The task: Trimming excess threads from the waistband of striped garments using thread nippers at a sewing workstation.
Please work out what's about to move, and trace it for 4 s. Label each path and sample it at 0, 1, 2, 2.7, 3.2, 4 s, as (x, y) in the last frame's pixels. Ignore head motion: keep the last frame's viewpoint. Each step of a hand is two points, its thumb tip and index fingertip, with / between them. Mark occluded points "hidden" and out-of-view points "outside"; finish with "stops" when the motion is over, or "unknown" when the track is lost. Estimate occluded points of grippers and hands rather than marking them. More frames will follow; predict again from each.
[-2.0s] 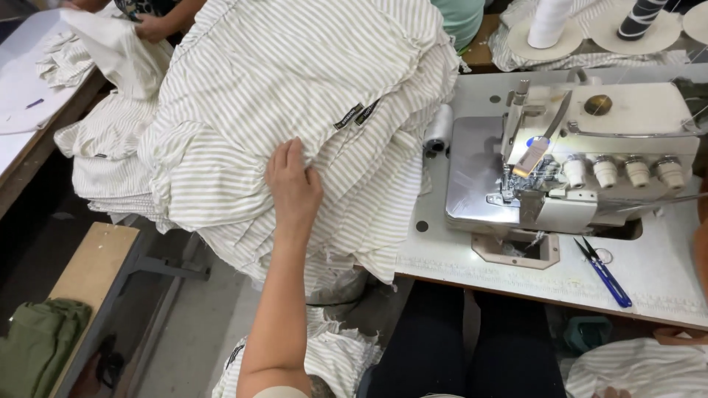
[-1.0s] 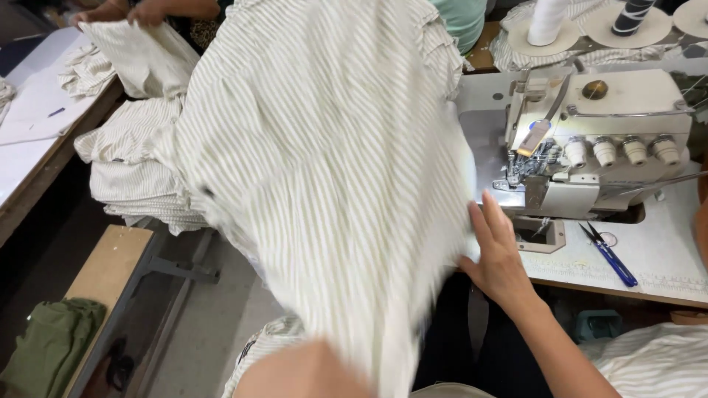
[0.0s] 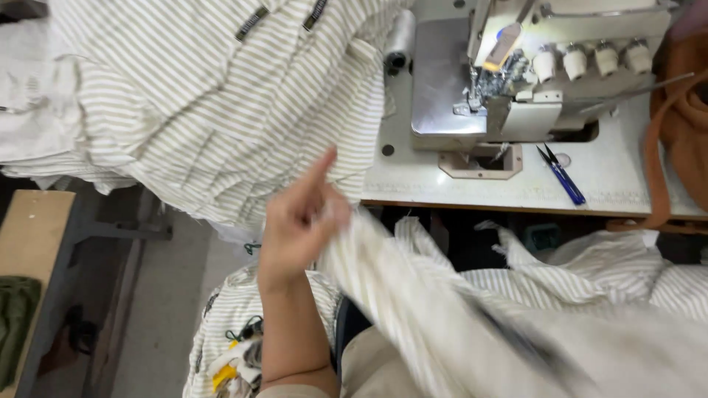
beige-and-white striped garment: (476, 326) (425, 246) (473, 270) (474, 268) (476, 281) (482, 279)
left hand: (340, 219)/(332, 168) (317, 227)/(291, 189) (382, 253)/(375, 227) (338, 221)/(339, 221) (424, 236)/(435, 227) (412, 254)/(406, 250)
right hand: (448, 239)/(447, 200) (620, 299)/(604, 288) (482, 281)/(469, 272) (485, 319)/(497, 326) (451, 222)/(450, 221) (425, 216)/(424, 212)

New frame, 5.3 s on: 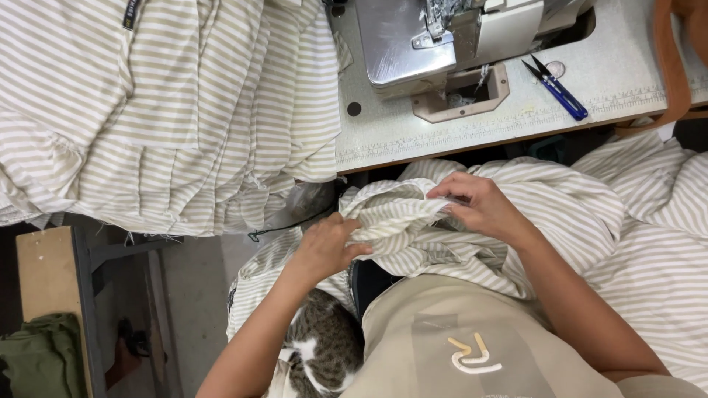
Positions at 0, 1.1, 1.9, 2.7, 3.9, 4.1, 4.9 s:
beige-and-white striped garment: (476, 234) (482, 230) (467, 236) (469, 227) (453, 217) (450, 216) (466, 216)
left hand: (365, 243)/(357, 230) (383, 211)/(377, 208) (368, 211)/(366, 213) (295, 132)/(294, 127) (300, 140)/(299, 144) (274, 143)/(272, 144) (260, 151)/(262, 143)
right hand: (442, 205)/(431, 198) (434, 183)/(435, 183) (407, 180)/(405, 181) (466, 214)/(464, 208) (471, 201)/(460, 192) (483, 182)/(476, 179) (536, 185)/(552, 204)

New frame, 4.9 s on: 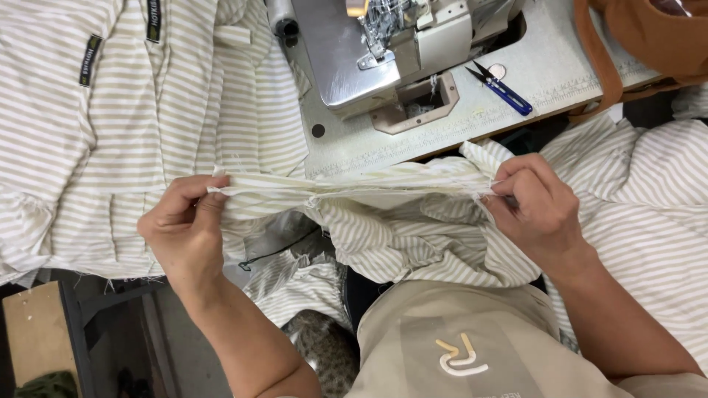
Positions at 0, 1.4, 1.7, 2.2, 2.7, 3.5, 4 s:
left hand: (222, 186)/(222, 179) (278, 186)/(278, 183) (273, 176)/(271, 172) (270, 172)/(268, 170) (280, 201)/(276, 199) (256, 179)/(255, 179) (253, 179)/(251, 178)
right hand: (490, 183)/(506, 199) (483, 213)/(492, 212) (487, 212)/(491, 211) (490, 197)/(486, 209) (466, 187)/(452, 184) (450, 184)/(438, 191) (446, 187)/(448, 190)

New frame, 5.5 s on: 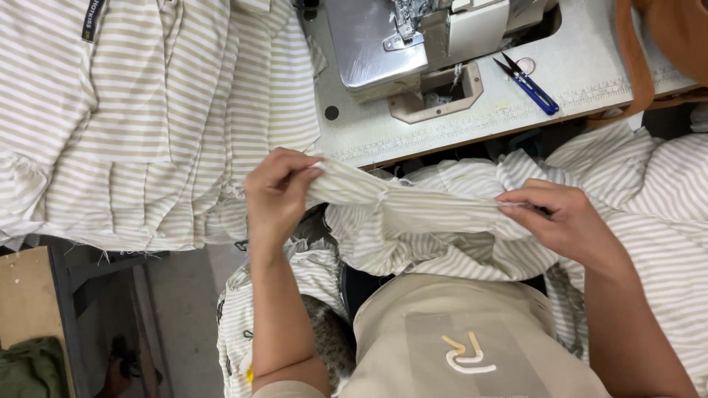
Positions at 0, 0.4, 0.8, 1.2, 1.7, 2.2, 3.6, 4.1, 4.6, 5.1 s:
left hand: (316, 168)/(317, 163) (336, 160)/(337, 155) (338, 161)/(334, 152) (336, 152)/(330, 145) (323, 147)/(316, 144) (303, 127)/(299, 128) (298, 124)/(303, 139) (297, 139)/(304, 155) (352, 161)/(346, 154) (360, 160)/(358, 162)
right hand: (504, 212)/(498, 203) (502, 203)/(505, 202) (510, 194)/(516, 194) (511, 189)/(517, 191) (496, 183)/(502, 178) (490, 171)/(495, 160) (370, 142)/(369, 152) (360, 142)/(363, 149) (364, 148)/(365, 154) (373, 155)/(370, 144)

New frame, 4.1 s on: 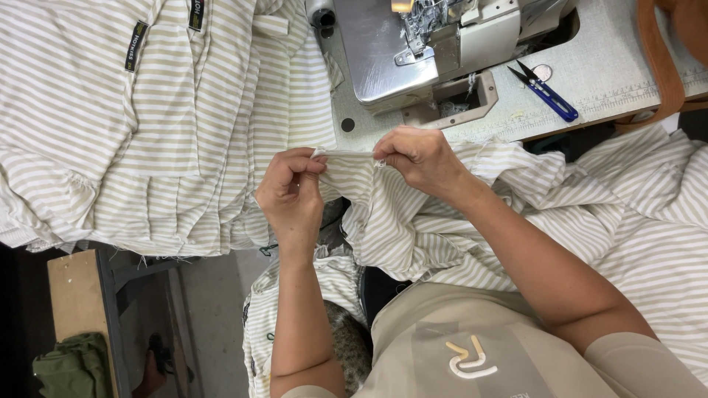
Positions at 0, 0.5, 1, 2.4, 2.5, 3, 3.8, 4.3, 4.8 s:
left hand: (314, 155)/(321, 170) (367, 173)/(361, 167) (375, 172)/(373, 174) (344, 183)/(350, 187) (339, 183)/(344, 186) (337, 184)/(343, 190) (338, 176)/(345, 179) stops
right hand: (375, 155)/(378, 162) (379, 161)/(380, 166) (388, 167)/(384, 157) (438, 176)/(434, 172) (464, 177)/(461, 172) (448, 182)/(451, 170) (477, 175)/(479, 174) (470, 195)/(467, 192) (482, 163)/(486, 171)

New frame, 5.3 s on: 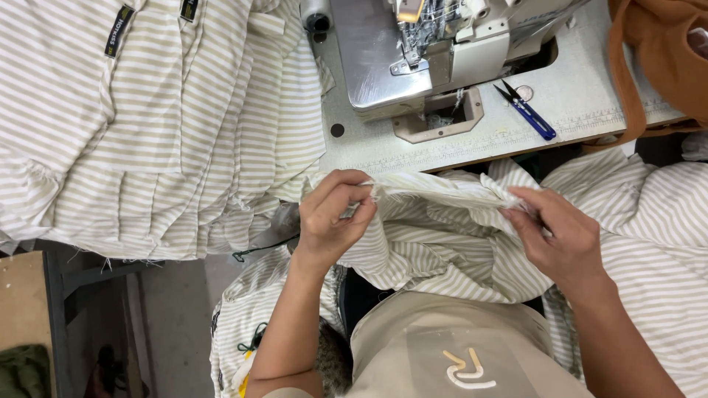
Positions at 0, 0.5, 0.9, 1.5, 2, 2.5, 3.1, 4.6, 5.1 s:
beige-and-white striped garment: (448, 235) (448, 232) (450, 241) (454, 243) (451, 242) (449, 244) (365, 226) (419, 184) (421, 187)
left hand: (365, 190)/(365, 197) (404, 200)/(401, 201) (417, 209)/(417, 210) (422, 214)/(425, 212) (427, 223)/(417, 224) (377, 209)/(378, 207) (268, 67)/(264, 66) (398, 11)/outside (392, 21)/outside
right hand: (508, 211)/(514, 196) (497, 221)/(501, 219) (428, 215)/(412, 204) (434, 210)/(432, 212) (441, 177)/(437, 187) (427, 155)/(419, 166) (394, 123)/(392, 117) (439, 99)/(436, 104) (437, 97)/(433, 101)

